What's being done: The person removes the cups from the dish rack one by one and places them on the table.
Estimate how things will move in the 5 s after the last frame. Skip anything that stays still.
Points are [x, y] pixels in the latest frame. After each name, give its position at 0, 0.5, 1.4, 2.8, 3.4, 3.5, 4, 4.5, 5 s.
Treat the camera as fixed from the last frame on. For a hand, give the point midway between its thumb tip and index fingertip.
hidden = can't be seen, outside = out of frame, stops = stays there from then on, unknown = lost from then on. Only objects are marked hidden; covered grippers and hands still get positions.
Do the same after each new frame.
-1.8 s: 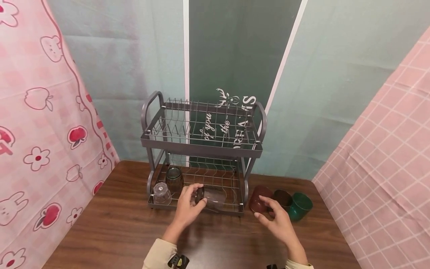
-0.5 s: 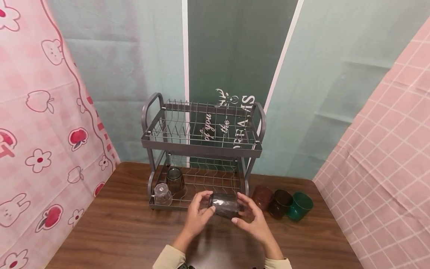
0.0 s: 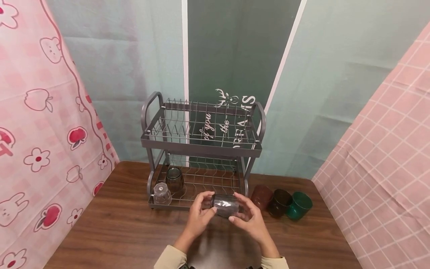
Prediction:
smoky gray glass: [226, 205] [227, 202] [247, 208] [270, 213] [269, 215] [268, 215] [262, 215] stops
left hand: [219, 203] [216, 199] [202, 201] [175, 193] [169, 192] stops
right hand: [237, 208] [238, 205] [257, 209] [274, 212] [273, 214] [272, 214] [266, 214] stops

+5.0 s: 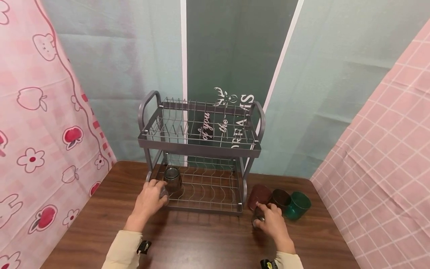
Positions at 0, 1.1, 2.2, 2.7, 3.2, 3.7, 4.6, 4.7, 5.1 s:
small clear cup: [163, 193] [170, 193] [183, 202] [191, 207] [200, 211] [209, 213] [216, 210] [217, 209] [230, 207]
left hand: [167, 192] [174, 192] [186, 201] [192, 207] [199, 211] [208, 214] [209, 205] [208, 205] [197, 199]
right hand: [262, 215] [261, 219] [246, 219] [238, 218] [234, 216] [225, 215] [226, 212] [227, 211] [239, 209]

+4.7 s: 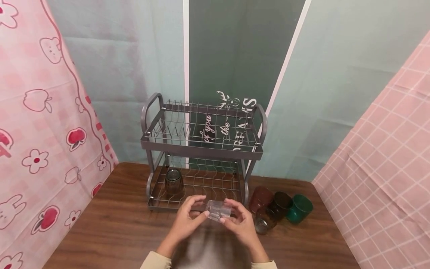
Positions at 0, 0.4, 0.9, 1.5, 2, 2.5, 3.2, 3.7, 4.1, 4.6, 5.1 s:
small clear cup: [218, 211] [232, 209] [245, 211] [261, 212] [273, 211] [286, 212] [292, 217] [289, 224] [285, 225] [281, 227] [280, 227]
left hand: [210, 207] [198, 201] [189, 197] [183, 191] [181, 185] [186, 181] [185, 177] stops
right hand: [228, 213] [241, 211] [252, 212] [267, 212] [279, 210] [290, 210] [297, 217] [294, 223] [291, 225] [285, 226] [285, 224]

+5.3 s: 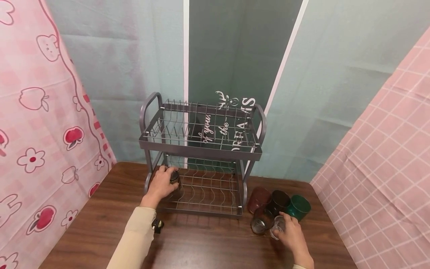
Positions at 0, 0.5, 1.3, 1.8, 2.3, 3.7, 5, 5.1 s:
smoky gray glass: [175, 182] [175, 182] [183, 185] [188, 188] [191, 193] [209, 206] [225, 212] [226, 212]
left hand: [180, 177] [182, 179] [190, 183] [193, 186] [193, 191] [206, 207] [217, 208] [219, 208]
right hand: [284, 225] [285, 226] [282, 224] [275, 221] [261, 218] [239, 215] stops

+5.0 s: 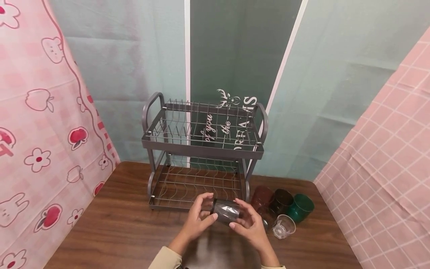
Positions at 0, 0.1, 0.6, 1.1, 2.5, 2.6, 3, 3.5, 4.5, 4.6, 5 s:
smoky gray glass: [226, 211] [227, 211] [240, 214] [255, 217] [293, 218] [295, 218] [303, 218] [309, 220] [307, 225] stops
left hand: [218, 207] [221, 207] [238, 212] [245, 216] [261, 226] [263, 226] [267, 227] [271, 226] [272, 231] [271, 231] [267, 234]
right hand: [238, 214] [239, 215] [249, 213] [261, 213] [295, 215] [297, 215] [306, 216] [314, 216] [315, 224] [314, 225] [312, 224]

